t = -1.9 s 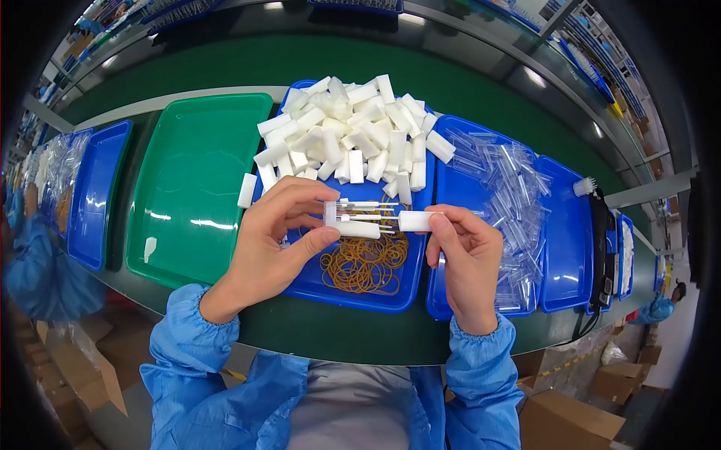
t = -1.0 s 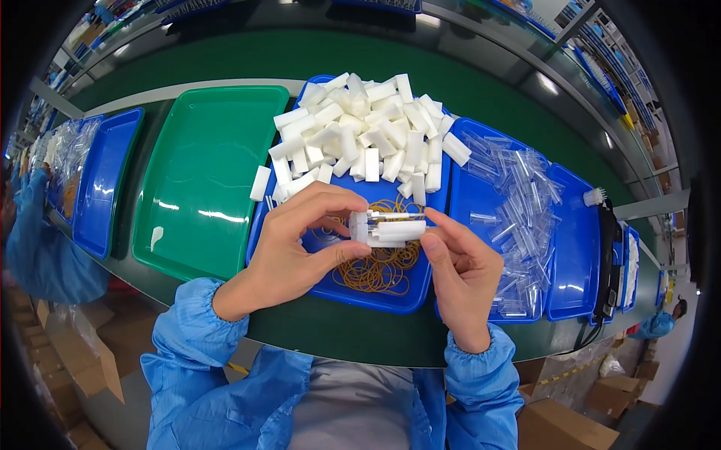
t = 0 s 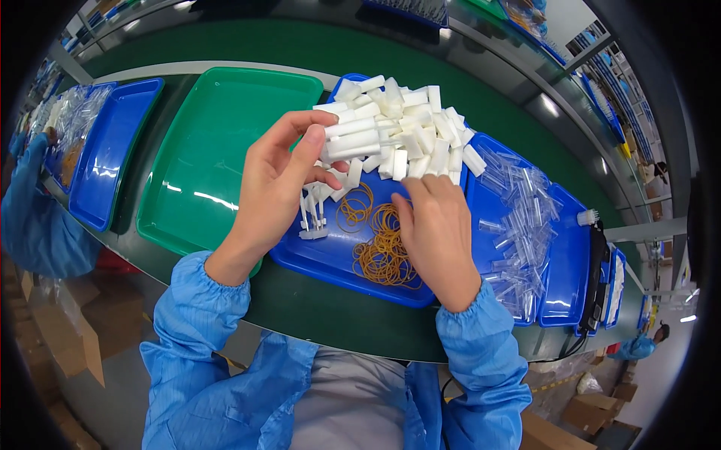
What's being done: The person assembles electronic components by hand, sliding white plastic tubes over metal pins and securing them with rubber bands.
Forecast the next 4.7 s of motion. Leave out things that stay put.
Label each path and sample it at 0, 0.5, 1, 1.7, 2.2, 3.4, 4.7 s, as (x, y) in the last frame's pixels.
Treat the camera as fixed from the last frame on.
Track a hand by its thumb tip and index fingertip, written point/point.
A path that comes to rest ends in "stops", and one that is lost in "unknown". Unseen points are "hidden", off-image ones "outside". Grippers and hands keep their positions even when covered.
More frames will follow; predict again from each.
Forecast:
white plastic holder with pins: (348, 141) (353, 147) (388, 195) (396, 214) (395, 215) (359, 182) (388, 208)
white tube: (353, 139) (361, 151) (398, 206) (401, 228) hidden hidden hidden
white tube: hidden hidden (454, 220) (439, 227) (414, 222) hidden hidden
white tube: hidden hidden hidden hidden hidden (445, 206) (449, 223)
left hand: (323, 130)/(338, 122) (334, 135)/(345, 126) (374, 211)/(378, 175) (379, 233)/(387, 190) (379, 233)/(389, 196) (344, 178)/(349, 152) (372, 216)/(379, 182)
right hand: (403, 197)/(410, 196) (404, 178)/(407, 164) (462, 224)/(457, 212) (449, 230)/(444, 215) (433, 236)/(432, 215) (438, 209)/(445, 208) (460, 228)/(456, 218)

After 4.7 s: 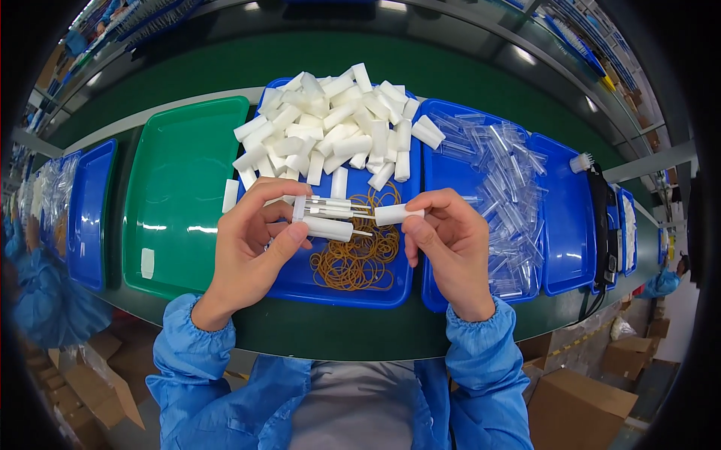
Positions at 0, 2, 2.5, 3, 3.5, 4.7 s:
white plastic holder with pins: (322, 215) (340, 218) (331, 209) (285, 190) (325, 210) (341, 224)
white tube: (398, 214) (367, 220) (341, 206) (291, 197) (335, 222) hidden
white tube: hidden hidden hidden hidden (423, 213) (391, 228)
left hand: (305, 228)/(307, 190) (336, 247)/(329, 202) (321, 237)/(316, 197) (264, 187)/(275, 165) (309, 224)/(304, 188) (323, 249)/(323, 209)
right hand: (410, 218)/(406, 206) (388, 234)/(389, 206) (400, 212)/(402, 191) (361, 165)/(361, 156) (417, 216)/(411, 206) (404, 224)/(397, 216)

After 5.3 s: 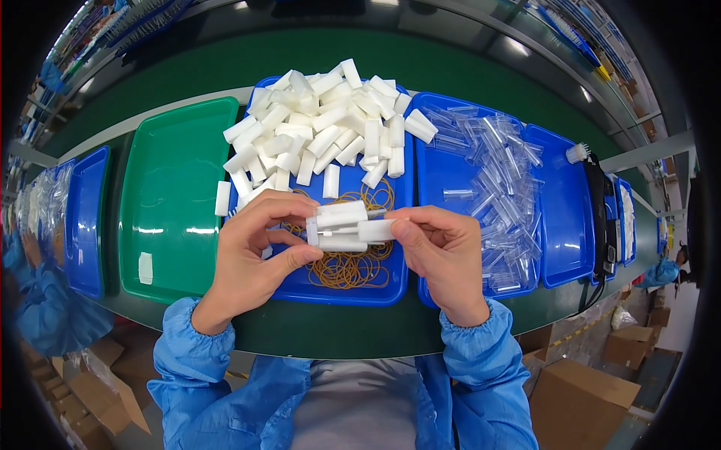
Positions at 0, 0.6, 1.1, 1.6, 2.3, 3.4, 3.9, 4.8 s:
white plastic holder with pins: (336, 227) (337, 217) (312, 205) (313, 217) (312, 217) (332, 231) (316, 228) (313, 229)
white tube: (380, 229) (350, 222) (315, 210) hidden hidden hidden hidden hidden
clear plastic sleeve: hidden hidden hidden (381, 245) (385, 225) (385, 230) (361, 235) (367, 235)
left hand: (318, 254)/(316, 211) (319, 244)/(316, 206) (292, 220)/(297, 189) (296, 224)/(306, 199) (315, 239)/(310, 207) (341, 254)/(343, 220) (327, 251)/(329, 219) (320, 252)/(326, 223)
right hand: (392, 227)/(383, 217) (376, 237)/(376, 210) (462, 204)/(453, 176) (390, 243)/(385, 224) (403, 224)/(392, 209) (403, 232)/(398, 217) (376, 245)/(374, 226) (369, 246)/(367, 217)

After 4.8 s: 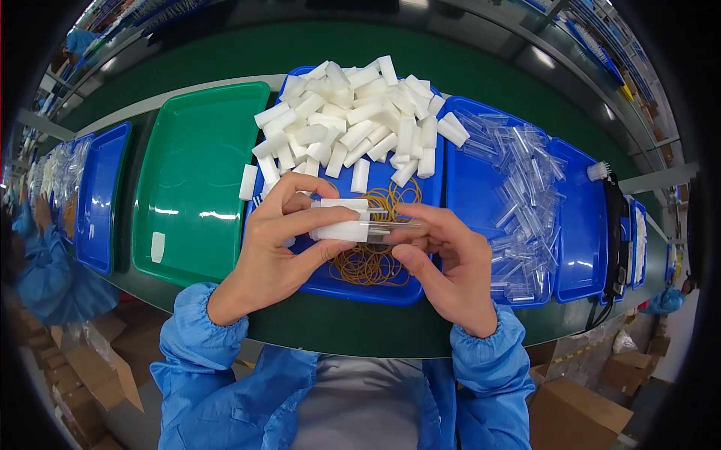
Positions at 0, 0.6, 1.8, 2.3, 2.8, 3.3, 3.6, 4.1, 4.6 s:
white plastic holder with pins: (340, 222) (352, 223) (343, 210) (333, 203) (334, 213) (340, 216) (342, 221) (339, 226) (342, 229)
clear plastic sleeve: hidden hidden hidden hidden hidden (416, 215) (395, 229) (394, 238) (396, 235)
left hand: (345, 245)/(354, 217) (320, 212)/(340, 181) (333, 211)/(347, 184) (313, 194)/(337, 180) (332, 218)/(342, 183) (341, 238)/(342, 197) (348, 246)/(351, 204) (347, 247)/(353, 217) (349, 250)/(357, 220)
right hand: (396, 244)/(396, 215) (404, 255)/(410, 220) (394, 137)/(419, 132) (482, 157)/(482, 144) (469, 192)/(468, 167) (423, 228)/(432, 207) (407, 239)/(415, 217) (399, 251)/(412, 224) (398, 247)/(409, 224)

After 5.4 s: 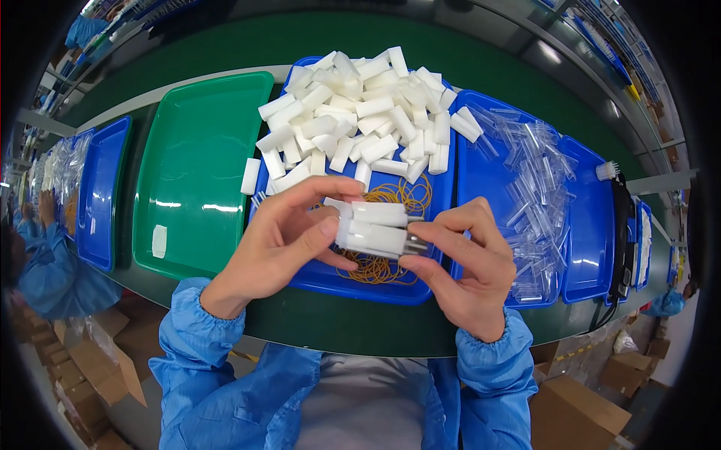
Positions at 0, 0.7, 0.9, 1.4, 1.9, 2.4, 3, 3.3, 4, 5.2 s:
white plastic holder with pins: (370, 228) (356, 221) (353, 221) (351, 206) (352, 218) (359, 227) (351, 228) (353, 228) (358, 217) (349, 226)
clear plastic sleeve: (381, 240) (360, 233) (357, 232) (355, 220) hidden hidden hidden hidden hidden hidden
clear plastic sleeve: hidden hidden hidden (468, 229) (439, 225) (417, 230) (406, 236) (407, 233) (412, 229) (399, 242)
left hand: (338, 219)/(359, 185) (339, 217)/(345, 193) (337, 216)/(351, 191) (317, 184)/(355, 181) (348, 240)/(351, 195) (356, 246)/(364, 209) (357, 249)/(364, 219) (359, 249)/(365, 218) (342, 234)/(356, 195) (349, 253)/(360, 227)
right hand: (404, 262)/(414, 228) (516, 214)/(525, 214) (502, 208)/(516, 202) (485, 222)/(488, 220) (464, 221)/(462, 208) (431, 234)/(436, 216) (426, 240)/(427, 226) (424, 235)/(426, 223) (418, 250)/(429, 218) (409, 259)/(421, 232)

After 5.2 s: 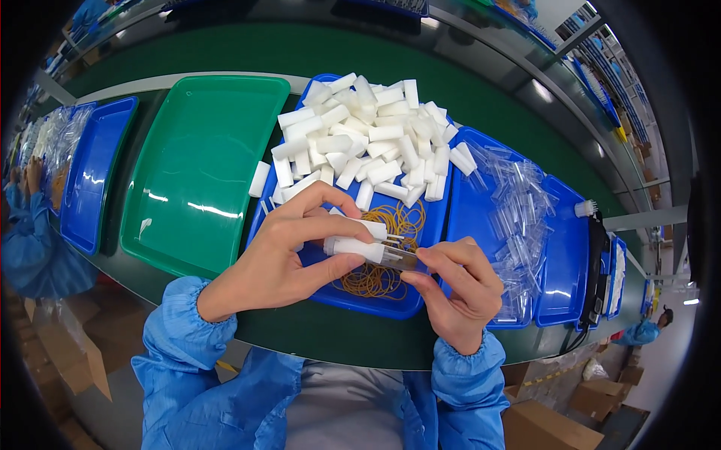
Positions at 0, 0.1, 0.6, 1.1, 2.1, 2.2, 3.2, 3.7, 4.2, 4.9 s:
white plastic holder with pins: (355, 241) (355, 240) (370, 238) (384, 247) (358, 235) (358, 235) (360, 241) (354, 233) (356, 243) (353, 243)
clear plastic sleeve: (399, 259) (399, 258) (418, 258) (387, 256) hidden hidden hidden hidden hidden hidden
clear plastic sleeve: hidden hidden hidden hidden hidden hidden (474, 248) (424, 241) (406, 255) (406, 252)
left hand: (351, 265)/(365, 242) (354, 265)/(366, 243) (342, 224)/(359, 200) (354, 234)/(376, 221) (357, 239)/(368, 209) (357, 240)/(368, 210) (361, 252)/(375, 220) (357, 253)/(369, 219) (362, 265)/(375, 234) (356, 265)/(369, 237)
right hand: (405, 276)/(420, 251) (404, 275)/(420, 250) (412, 275)/(431, 247) (398, 280)/(417, 243) (481, 239)/(486, 219) (481, 240)/(486, 220) (462, 252)/(475, 241) (432, 256)/(438, 231) (419, 270)/(423, 246) (413, 265)/(417, 240)

